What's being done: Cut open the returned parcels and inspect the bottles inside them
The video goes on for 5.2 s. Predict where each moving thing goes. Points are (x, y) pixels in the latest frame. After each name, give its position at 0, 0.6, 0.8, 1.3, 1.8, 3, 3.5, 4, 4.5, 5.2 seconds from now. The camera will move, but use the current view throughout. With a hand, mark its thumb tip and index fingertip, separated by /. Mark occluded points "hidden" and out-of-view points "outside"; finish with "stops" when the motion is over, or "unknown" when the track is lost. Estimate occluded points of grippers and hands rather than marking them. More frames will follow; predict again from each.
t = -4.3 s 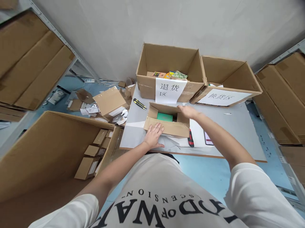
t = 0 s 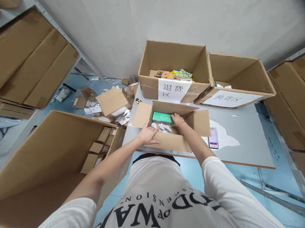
small brown cardboard parcel: (171, 125) (170, 125) (171, 124) (173, 117) (174, 115) (173, 120) stops
green and white product box: (163, 118) (163, 118) (165, 119) (175, 113) (186, 147) (174, 145) (174, 146) (172, 145) (175, 145) (175, 144)
left hand: (160, 144)/(156, 134) (161, 138)/(156, 134) (161, 136)/(156, 133) (162, 127)/(158, 125) (162, 123)/(158, 121) (172, 149)/(171, 132) (171, 149)/(172, 133) (171, 149)/(172, 133) (171, 148)/(172, 128) (171, 147)/(176, 137)
right hand: (170, 123)/(170, 119) (175, 125)/(172, 118) (176, 125)/(174, 119) (188, 121)/(185, 114) (195, 146)/(187, 137) (178, 146)/(174, 137) (179, 146)/(174, 137) (177, 146)/(173, 136) (181, 129)/(178, 125) (179, 134)/(177, 133)

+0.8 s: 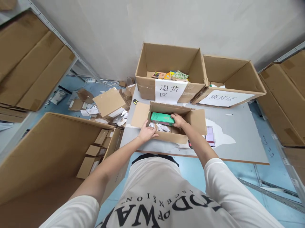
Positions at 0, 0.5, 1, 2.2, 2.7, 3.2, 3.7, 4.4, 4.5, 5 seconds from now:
small brown cardboard parcel: (168, 123) (170, 116) (171, 114) (170, 118) stops
green and white product box: (163, 118) (171, 111) (182, 142) (172, 143) (172, 143) (170, 143) (172, 143) stops
left hand: (159, 135)/(154, 133) (160, 127)/(156, 125) (159, 122)/(155, 121) (170, 148)/(169, 131) (169, 148)/(170, 132) (169, 148)/(170, 132) (169, 147)/(169, 128) (169, 147)/(174, 136) stops
right hand: (174, 125)/(171, 119) (185, 120)/(181, 113) (192, 144)/(185, 135) (176, 145)/(172, 136) (176, 145)/(172, 136) (175, 145)/(171, 136) (178, 129)/(175, 124) (177, 133)/(174, 132) (179, 138)/(173, 135) (174, 147)/(170, 134)

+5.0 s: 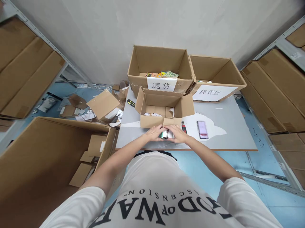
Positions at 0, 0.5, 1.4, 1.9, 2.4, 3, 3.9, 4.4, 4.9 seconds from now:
pink bottle with silver cap: hidden (167, 134) (167, 133) (168, 133) (176, 115) (171, 108) (172, 109) stops
left hand: (163, 141)/(168, 130) (162, 142)/(161, 133) (166, 142)/(163, 123) (168, 142)/(165, 126) unknown
right hand: (169, 139)/(164, 127) (174, 141)/(172, 137) (164, 134)/(162, 133) (172, 135)/(167, 132) (184, 106)/(183, 97) (186, 87)/(181, 89) (183, 94)/(182, 92) (187, 94)/(183, 87) (186, 93)/(181, 88)

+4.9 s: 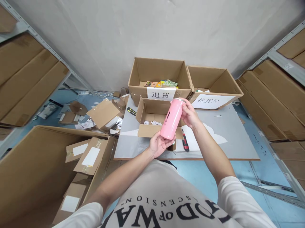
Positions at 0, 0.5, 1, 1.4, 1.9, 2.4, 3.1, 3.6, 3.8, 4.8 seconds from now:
pink bottle with silver cap: (173, 119) (173, 118) (171, 117) (171, 118) (169, 117) (169, 118) (186, 120) (186, 141) (181, 145) (169, 147)
left hand: (161, 130)/(170, 130) (171, 137)/(163, 128) (160, 132)/(164, 128) (160, 131)/(167, 130) (163, 134)/(161, 129) (156, 129)/(166, 131) (167, 151)/(168, 144) (167, 140)/(168, 138) (167, 140)/(168, 137) (167, 136)/(169, 136)
right hand: (184, 105)/(179, 100) (182, 105)/(180, 100) (187, 107)/(182, 96) (181, 105)/(181, 100) (181, 107)/(180, 100) (180, 108)/(180, 102) (201, 115)/(204, 107) (199, 145)/(205, 137) (192, 151)/(196, 144) (170, 151)/(169, 147)

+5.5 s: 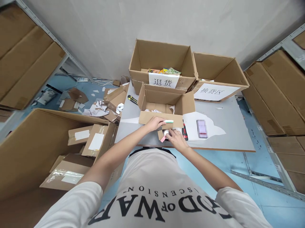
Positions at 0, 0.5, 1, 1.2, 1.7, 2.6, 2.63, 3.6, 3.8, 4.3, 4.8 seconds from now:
green and white product box: (166, 134) (166, 133) (166, 133) (168, 133) (167, 133) (167, 133) (167, 133) (166, 134) (166, 134) (168, 136) (176, 136)
left hand: (166, 123)/(167, 124) (164, 127)/(163, 122) (165, 139)/(162, 132) (167, 144)/(167, 133) (169, 141)/(167, 134) (163, 136)/(165, 136) (163, 136)/(165, 136) (165, 141)/(164, 136) (164, 141)/(165, 137) (162, 142)/(165, 140) (161, 129)/(165, 121)
right hand: (171, 137)/(167, 136) (165, 140)/(165, 134) (172, 134)/(167, 130) (175, 133)/(169, 129) (175, 137)/(175, 132) (171, 140)/(167, 135) (171, 140)/(167, 135) (171, 141)/(166, 139) (170, 143)/(166, 139) (169, 143)/(168, 138) (179, 142)/(177, 137)

